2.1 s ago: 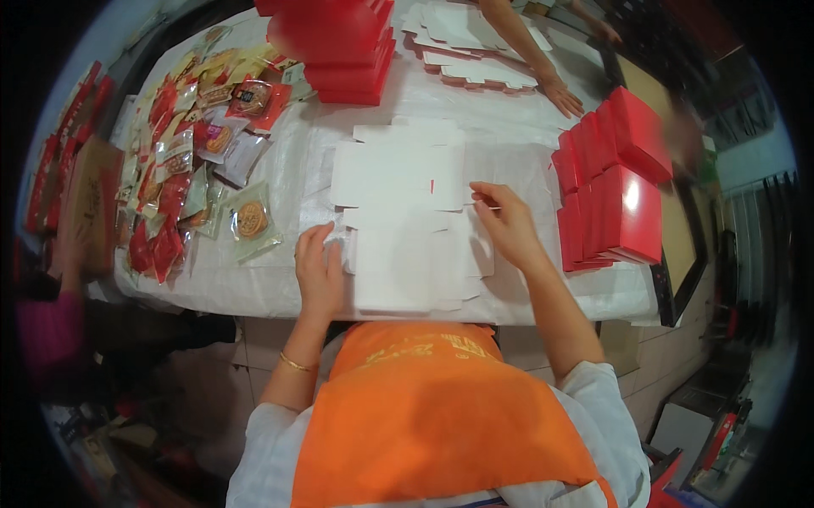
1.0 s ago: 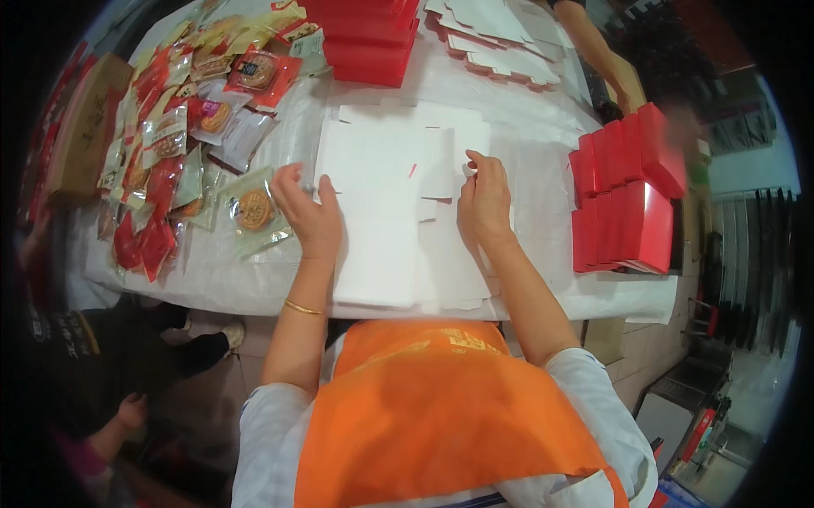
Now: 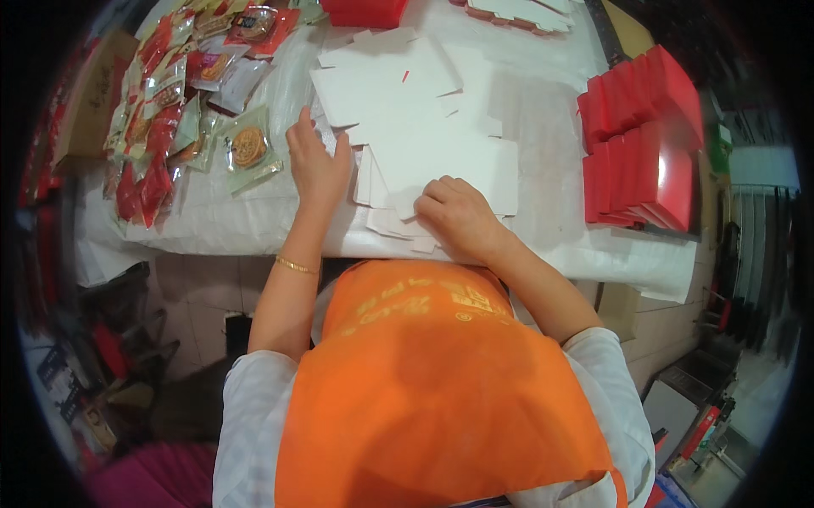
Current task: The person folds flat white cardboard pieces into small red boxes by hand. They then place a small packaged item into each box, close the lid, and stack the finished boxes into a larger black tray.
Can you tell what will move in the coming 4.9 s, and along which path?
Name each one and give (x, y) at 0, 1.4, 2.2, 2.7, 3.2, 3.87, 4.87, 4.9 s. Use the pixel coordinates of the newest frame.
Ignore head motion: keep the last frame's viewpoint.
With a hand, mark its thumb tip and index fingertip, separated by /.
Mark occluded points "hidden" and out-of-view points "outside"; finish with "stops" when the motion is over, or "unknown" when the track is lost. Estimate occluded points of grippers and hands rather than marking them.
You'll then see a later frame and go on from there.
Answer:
red and white folding cardboard box: (413, 133) (453, 131) (411, 148) (431, 144) (437, 186) (434, 197) (433, 228) (431, 228)
left hand: (345, 138)/(321, 112) (388, 193)/(409, 188) (383, 183)/(363, 134) (368, 172)/(366, 168) (371, 221)/(376, 213) (376, 222)/(375, 208) (407, 221)/(411, 192) (406, 221)/(409, 194)
right hand: (421, 222)/(426, 216) (418, 213)/(417, 201) (457, 205)/(448, 192) (537, 160)/(527, 131) (495, 136)/(494, 105) (436, 183)/(421, 153) (434, 165)/(415, 152) (436, 164)/(414, 155)

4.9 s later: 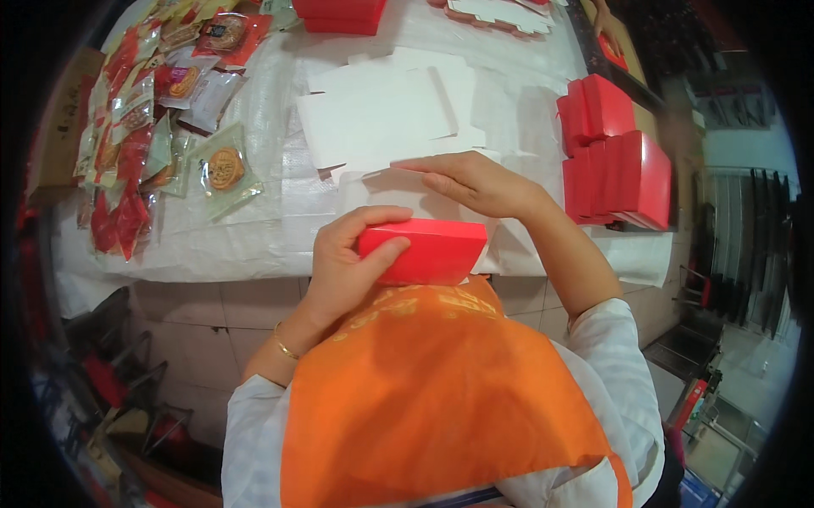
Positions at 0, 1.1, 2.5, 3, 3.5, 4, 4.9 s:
red and white folding cardboard box: (424, 248) (409, 246) stops
left hand: (398, 242)/(400, 215) (389, 235)/(380, 219) (394, 240)/(384, 224) (390, 237)/(382, 221) (386, 235)/(380, 218) (382, 231)/(376, 212) (386, 238)/(375, 208)
right hand: (423, 181)/(400, 169) (422, 199)/(409, 194) (420, 196)/(410, 197) (420, 199)/(409, 199) (417, 203)/(409, 201) (411, 203)/(410, 204) (422, 220)/(405, 219)

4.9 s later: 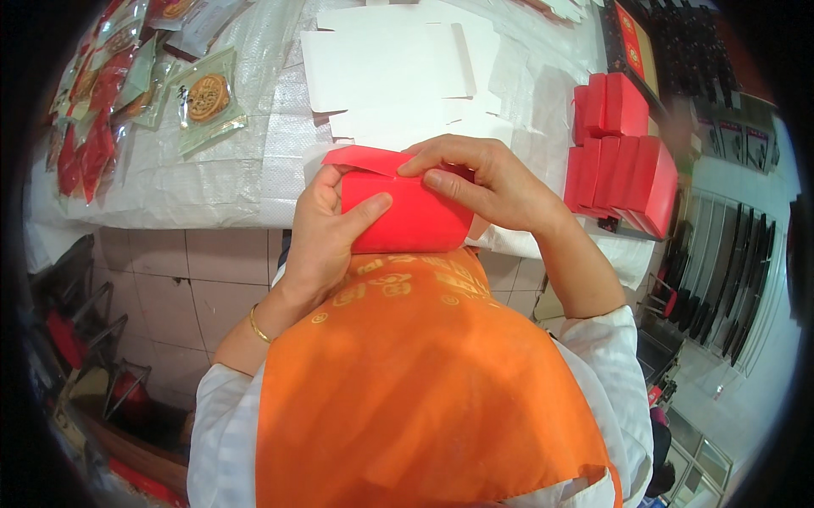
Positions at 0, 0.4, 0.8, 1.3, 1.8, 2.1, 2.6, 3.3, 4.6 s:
red and white folding cardboard box: (406, 206) (407, 208) (409, 215) (394, 122) (415, 181) (419, 201) (421, 203) (428, 219) (425, 94)
left hand: (387, 194)/(376, 158) (390, 199)/(378, 159) (394, 204)/(383, 166) (329, 136)/(278, 86) (362, 150)/(350, 96) (353, 145)/(364, 141) (369, 121)/(371, 119) (374, 152)/(394, 140) (321, 119)/(326, 89)
right hand: (431, 179)/(411, 175) (436, 187)/(414, 180) (438, 206)/(415, 192) (459, 126)/(467, 56) (472, 150)/(465, 118) (484, 147)/(466, 143) (481, 130)/(467, 119) (489, 163)/(473, 147) (500, 100)/(483, 77)

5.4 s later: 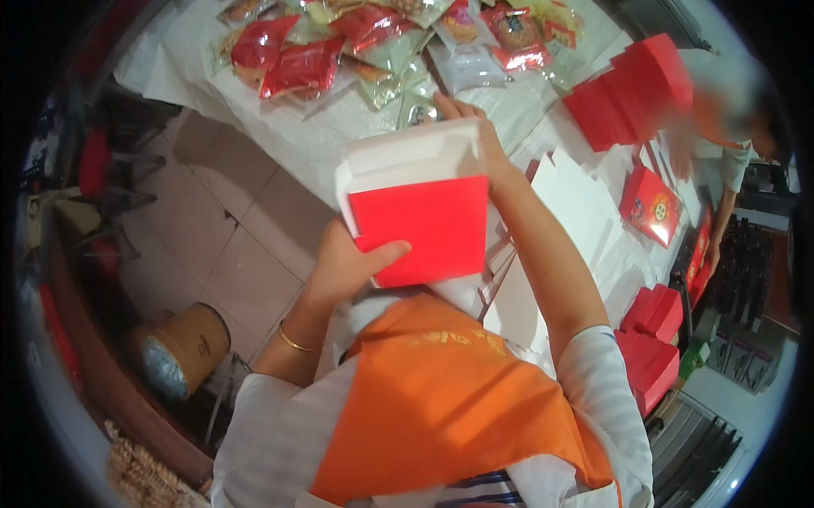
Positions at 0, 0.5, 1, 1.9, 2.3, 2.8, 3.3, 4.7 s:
red and white folding cardboard box: (420, 218) (443, 262) (469, 303) (496, 317) (503, 318) (501, 319) (506, 324) (521, 326)
mooncake in pale green clear wrapper: (421, 113) (579, 142) (498, 265) hidden hidden hidden hidden hidden
left hand: (404, 242)/(395, 213) (426, 283)/(424, 245) (451, 316)/(457, 277) (454, 301)/(480, 259) (461, 305)/(475, 257) (481, 320)/(493, 270) (498, 338)/(523, 292) (507, 328)/(531, 309)
right hand: (432, 142)/(442, 97) (564, 156)/(586, 123) (510, 282)/(519, 240) (541, 309)/(549, 292) (529, 317)/(549, 305) (497, 328)/(531, 300) (499, 334)/(533, 318) (519, 325)/(539, 318)

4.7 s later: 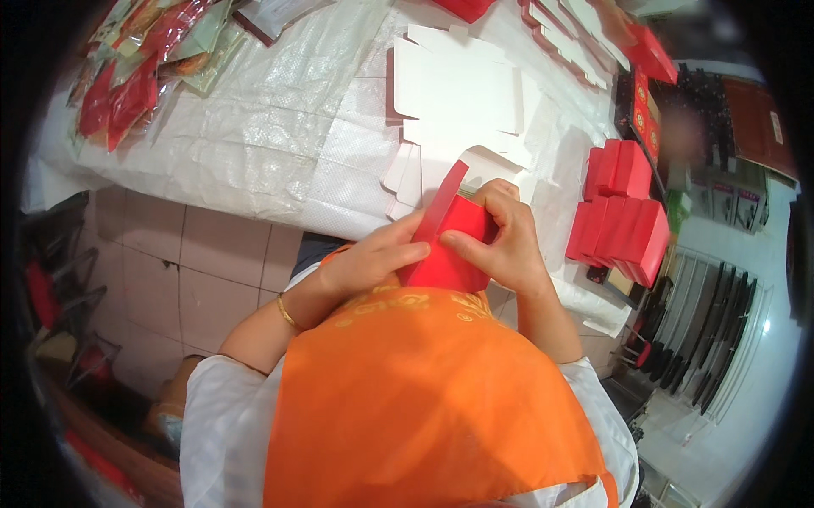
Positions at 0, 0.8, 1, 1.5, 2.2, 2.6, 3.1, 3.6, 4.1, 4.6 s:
red and white folding cardboard box: (450, 239) (449, 243) (450, 238) (451, 230) (452, 238) (479, 249) (496, 269) (487, 280) (501, 296) (500, 290)
left hand: (431, 248)/(458, 215) (428, 233)/(447, 223) (424, 227)/(427, 185) (409, 227)/(398, 162) (407, 170)/(416, 174) (445, 180)/(442, 189) (454, 207)/(453, 211) (436, 222)/(450, 195) (446, 222)/(469, 213) (453, 239)/(470, 230)
right hand: (446, 239)/(468, 221) (447, 229)/(464, 220) (438, 223)/(454, 209) (507, 206)/(531, 173) (491, 204)/(475, 207) (513, 220)/(499, 224) (525, 235)/(519, 225) (516, 235)/(508, 224) (532, 256)/(517, 232) (524, 258)/(506, 242)

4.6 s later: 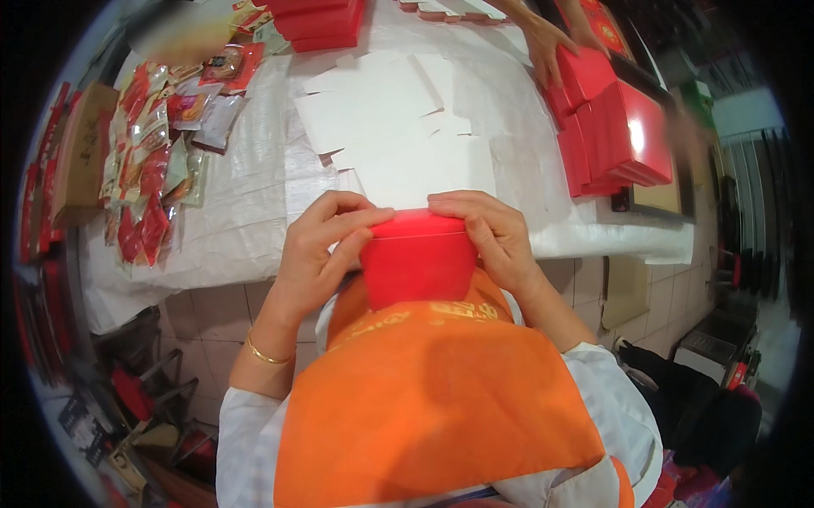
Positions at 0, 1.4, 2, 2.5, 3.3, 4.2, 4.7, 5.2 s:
red and white folding cardboard box: (418, 257) (471, 117) (482, 112) stops
red box with gold emblem: hidden outside outside outside (385, 160) (703, 176) (691, 167) (652, 145)
red box with gold emblem: outside outside outside outside (328, 166) (397, 159) (404, 99) (392, 94)
left hand: (368, 230)/(387, 216) (332, 191)/(333, 168) (258, 83)/(256, 69) outside (346, 163)/(364, 147) (393, 153)/(421, 144) (407, 107)/(423, 104) (383, 96)/(405, 102)
right hand: (464, 216)/(439, 210) (499, 103)/(502, 84) (438, 11)/(439, 3) outside (406, 161)/(403, 114) (667, 197)/(691, 165) (684, 174)/(682, 174) (634, 174)/(655, 148)

